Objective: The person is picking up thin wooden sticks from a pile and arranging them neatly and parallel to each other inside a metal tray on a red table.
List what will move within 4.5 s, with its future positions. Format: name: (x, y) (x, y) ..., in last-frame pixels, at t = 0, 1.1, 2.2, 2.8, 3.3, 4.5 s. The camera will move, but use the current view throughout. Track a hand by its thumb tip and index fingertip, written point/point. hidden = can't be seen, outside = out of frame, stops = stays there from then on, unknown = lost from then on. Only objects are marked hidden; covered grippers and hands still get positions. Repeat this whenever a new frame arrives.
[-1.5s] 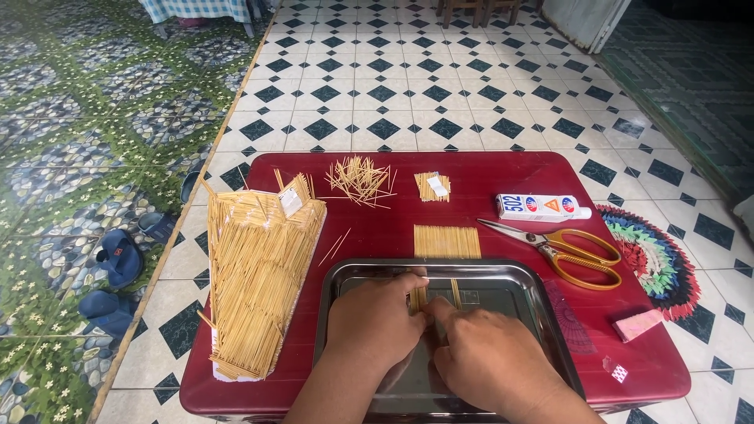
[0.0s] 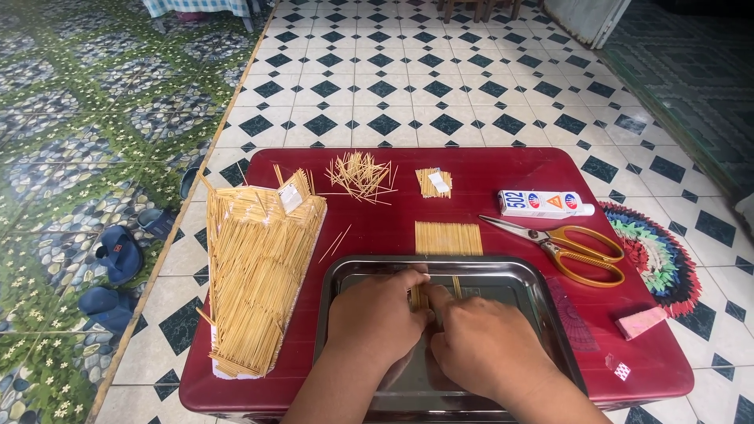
thin wooden stick: hidden (393, 325) (435, 335) (434, 334) (446, 326) (442, 328)
left hand: (421, 310)/(424, 279) (395, 320)/(427, 316) (446, 312)/(461, 315) (432, 313)/(463, 309) (447, 317)/(443, 327) (445, 327)/(445, 334)
right hand: (448, 333)/(432, 293) (489, 313)/(472, 275) (436, 373)/(433, 298) (432, 375)/(429, 305) (441, 366)/(445, 294) (438, 374)/(444, 285)

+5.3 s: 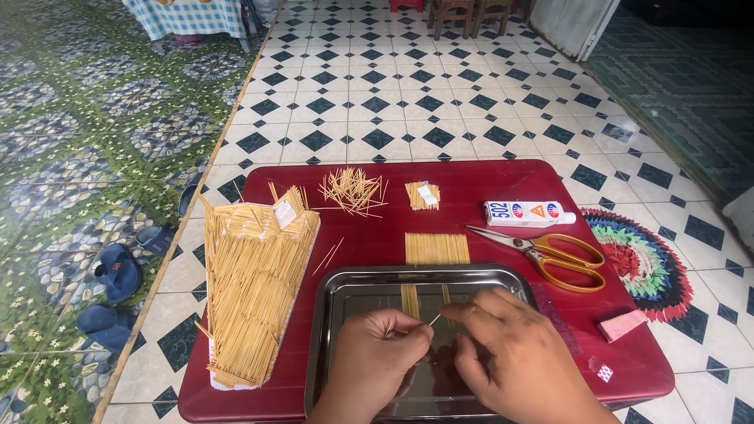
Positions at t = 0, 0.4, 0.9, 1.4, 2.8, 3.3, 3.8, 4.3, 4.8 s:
left hand: (429, 331)/(428, 343) (432, 330)/(430, 339) (431, 339)/(431, 346) (428, 328)/(431, 339) (441, 334)/(440, 339) (442, 335)/(439, 344) (441, 335)/(439, 341) (440, 332)/(438, 339) (434, 305)/(432, 317)
right hand: (465, 339)/(445, 312) (459, 341)/(442, 313) (458, 343)/(433, 308) (457, 348)/(442, 340) (437, 369)/(440, 307) (437, 369)/(439, 310) (435, 370)/(440, 308) (434, 364)/(440, 302) (434, 334)/(452, 337)

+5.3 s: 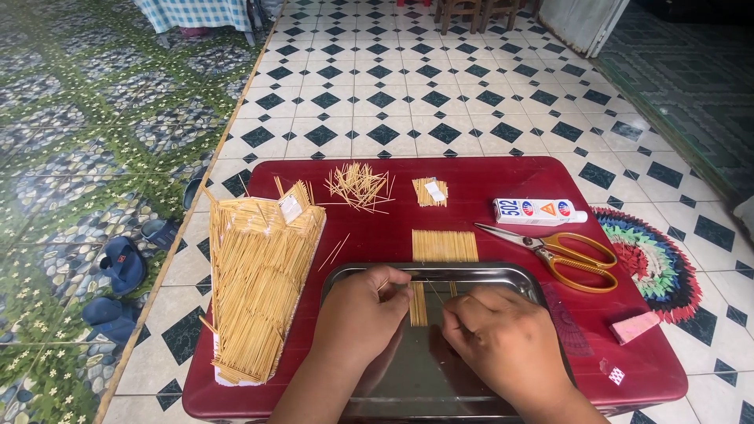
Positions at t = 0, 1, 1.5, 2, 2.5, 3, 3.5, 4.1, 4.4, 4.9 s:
left hand: (406, 289)/(412, 284) (415, 306)/(425, 289) (412, 308)/(424, 290) (413, 308)/(423, 290) (417, 320)/(421, 280) (426, 325)/(426, 286) (426, 324)/(426, 285) (422, 317)/(425, 286) stops
right hand: (454, 301)/(460, 321) (438, 317)/(452, 333) (436, 330)/(435, 331) (443, 337)/(432, 327) (443, 338)/(439, 336) (444, 339)/(433, 334) (443, 341)/(434, 331) (451, 337)/(433, 313) stops

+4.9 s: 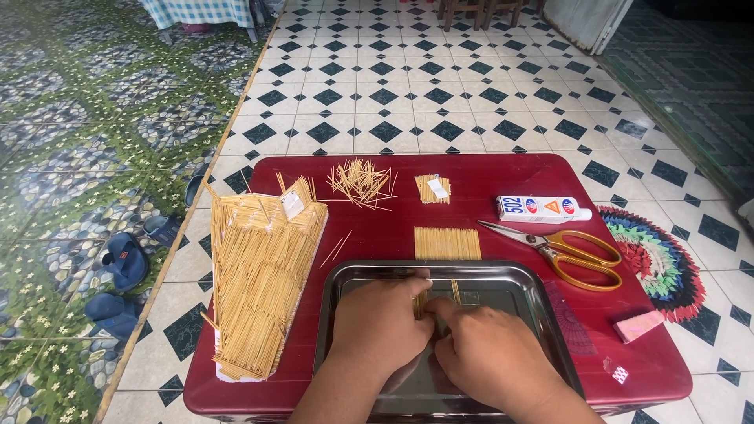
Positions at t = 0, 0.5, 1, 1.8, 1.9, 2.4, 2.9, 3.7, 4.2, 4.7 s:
left hand: (423, 316)/(428, 285) (420, 313)/(427, 287) (427, 310)/(423, 286) (427, 312)/(422, 285) (429, 311)/(422, 284) (424, 310)/(426, 286) (424, 310)/(426, 285) (420, 315)/(428, 283) (436, 290)/(436, 265) (414, 303)/(416, 278)
right hand: (453, 340)/(430, 309) (451, 336)/(432, 305) (458, 325)/(438, 291) (449, 322)/(432, 292) (450, 321)/(436, 295) (451, 330)/(435, 299) (453, 339)/(440, 310) (420, 350)/(428, 322) unknown

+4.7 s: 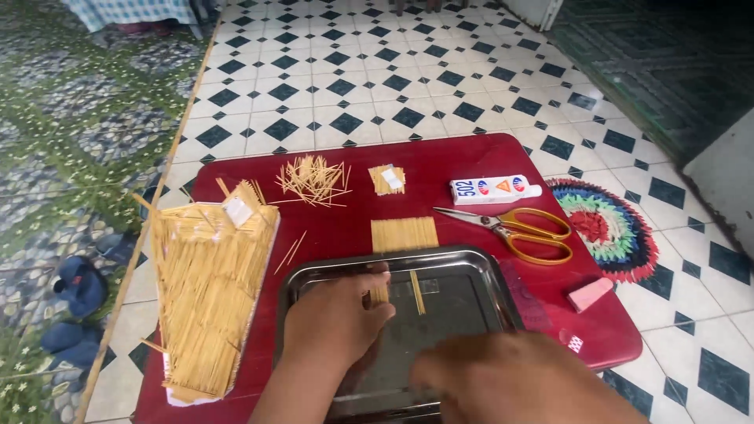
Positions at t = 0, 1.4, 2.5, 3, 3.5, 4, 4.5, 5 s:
thin wooden stick: hidden hidden hidden hidden (404, 313) (423, 323) (433, 300) (418, 304)
left hand: (388, 304)/(389, 278) (403, 313)/(398, 283) (404, 314)/(399, 285) (407, 306)/(402, 277) (412, 320)/(431, 310) (429, 336)/(448, 350) (411, 327)/(428, 321) (426, 308)/(427, 297)
right hand: (458, 368)/(419, 372) (423, 320)/(409, 298) (428, 314)/(412, 285) (486, 311)/(457, 288) (443, 319)/(433, 290) (433, 323)/(431, 330) (461, 288)/(463, 305) (445, 300)/(447, 316)

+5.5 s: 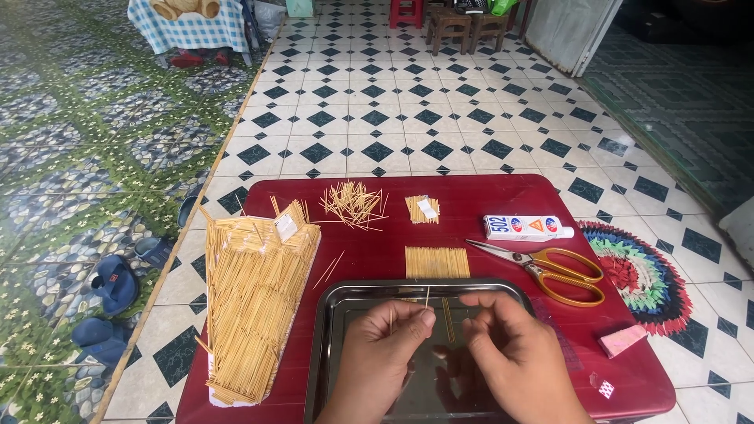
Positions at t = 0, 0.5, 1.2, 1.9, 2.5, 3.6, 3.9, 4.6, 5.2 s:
thin wooden stick: (426, 305) (424, 314) (426, 316) (434, 322) (437, 324) (427, 325) (436, 333) (446, 313) (424, 312)
left hand: (430, 315)/(434, 316) (431, 316)/(430, 327) (433, 321)/(435, 325) (442, 328)/(444, 328) (443, 329)/(445, 325) (438, 322)/(439, 335) (446, 329)/(448, 345) (425, 310)/(426, 319) (412, 321)/(412, 304)
right hand: (468, 325)/(462, 306) (455, 357)/(443, 344) (456, 355)/(444, 347) (463, 350)/(442, 307) (465, 351)/(441, 306) (455, 356)/(452, 320) (441, 376)/(445, 304) (457, 325)/(477, 340) (434, 324)/(448, 345)

